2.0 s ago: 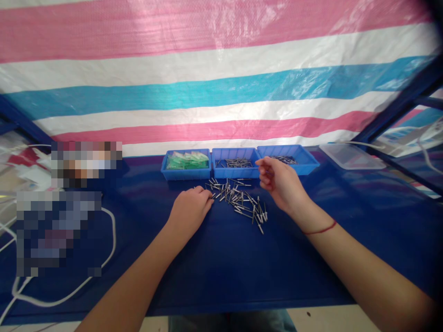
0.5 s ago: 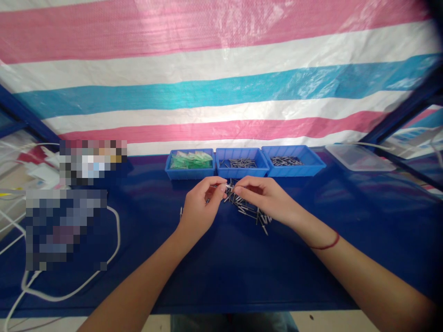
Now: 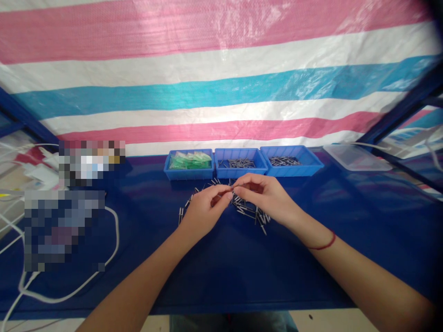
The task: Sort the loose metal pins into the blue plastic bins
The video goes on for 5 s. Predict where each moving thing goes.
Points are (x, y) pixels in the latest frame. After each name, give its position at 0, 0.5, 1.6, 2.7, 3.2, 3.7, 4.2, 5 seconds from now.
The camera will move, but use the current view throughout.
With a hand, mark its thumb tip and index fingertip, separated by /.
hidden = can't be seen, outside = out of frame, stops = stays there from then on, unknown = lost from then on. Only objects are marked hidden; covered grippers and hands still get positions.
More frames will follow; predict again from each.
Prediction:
metal pin: (232, 189) (231, 191) (251, 168) hidden hidden hidden hidden hidden
metal pin: hidden hidden hidden (226, 189) (256, 162) hidden hidden hidden
left hand: (231, 197)/(233, 192) (232, 197)/(231, 194) (212, 203)/(209, 207) (227, 195)/(227, 193) (225, 197)/(224, 189) (225, 202)/(221, 201) (220, 196)/(218, 197) (231, 197)/(230, 195)
right hand: (235, 191)/(234, 190) (235, 190)/(232, 191) (255, 167)/(252, 172) (233, 192)/(228, 189) (259, 163)/(253, 166) (272, 157)/(266, 161) (244, 177)/(242, 182) (232, 190)/(230, 192)

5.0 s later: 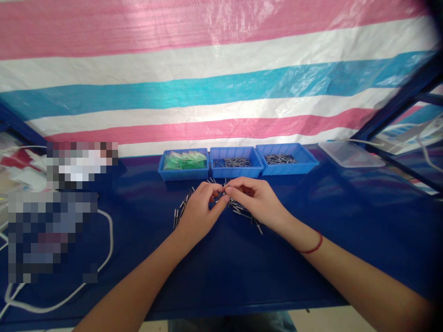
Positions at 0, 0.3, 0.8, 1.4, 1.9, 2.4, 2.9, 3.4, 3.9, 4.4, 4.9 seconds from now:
metal pin: (224, 190) (219, 193) (233, 165) hidden hidden hidden hidden hidden hidden hidden hidden
metal pin: hidden hidden hidden hidden (221, 189) (219, 190) (240, 161) hidden hidden hidden hidden
left hand: (226, 197)/(225, 195) (222, 195)/(221, 195) (221, 194)/(219, 185) (216, 195)/(216, 197) (221, 194)/(221, 193) (222, 194)/(223, 190) (220, 193)/(219, 184) (211, 201)/(206, 197) (214, 194)/(212, 194) (219, 188)/(213, 179) (221, 187)/(219, 187)
right hand: (227, 191)/(225, 193) (229, 190)/(226, 191) (241, 175)/(236, 181) (243, 173)/(240, 177) (229, 186)/(228, 188) (229, 189)/(225, 187) (244, 170)/(240, 173) (274, 152)/(268, 156) (228, 188)/(231, 200) (225, 191)/(228, 200) (226, 192)/(226, 198)

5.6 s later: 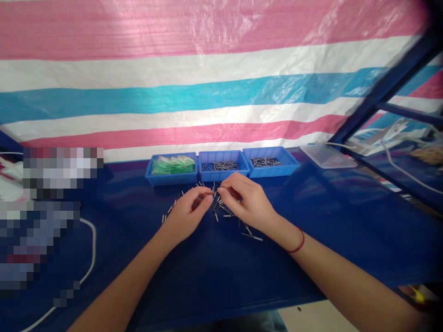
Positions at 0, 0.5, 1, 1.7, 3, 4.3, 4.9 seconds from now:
metal pin: hidden hidden (197, 206) (208, 198) (238, 166) hidden hidden
left hand: (211, 198)/(212, 195) (191, 216)/(185, 213) (192, 208)/(188, 212) (205, 193)/(205, 195) (205, 200)/(207, 194) (207, 197)/(208, 199) (209, 200)/(206, 197)
right hand: (224, 190)/(222, 193) (267, 154)/(266, 147) (225, 189)/(220, 185) (208, 206)/(208, 206) (244, 167)/(242, 171) (212, 197)/(212, 197) (216, 197)/(214, 196)

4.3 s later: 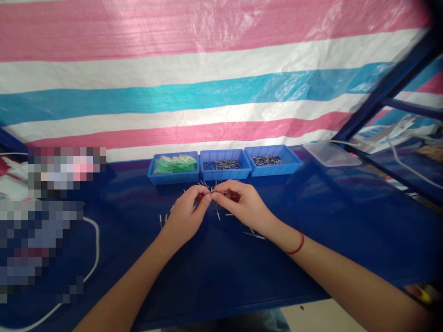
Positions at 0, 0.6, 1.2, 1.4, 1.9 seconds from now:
left hand: (208, 196)/(209, 198) (211, 199)/(208, 196) (200, 204)/(196, 201) (198, 207)/(194, 207) (212, 199)/(211, 200)
right hand: (214, 196)/(213, 196) (218, 196)/(215, 195) (271, 147)/(266, 152) (263, 154)/(259, 157) (215, 194)/(214, 197)

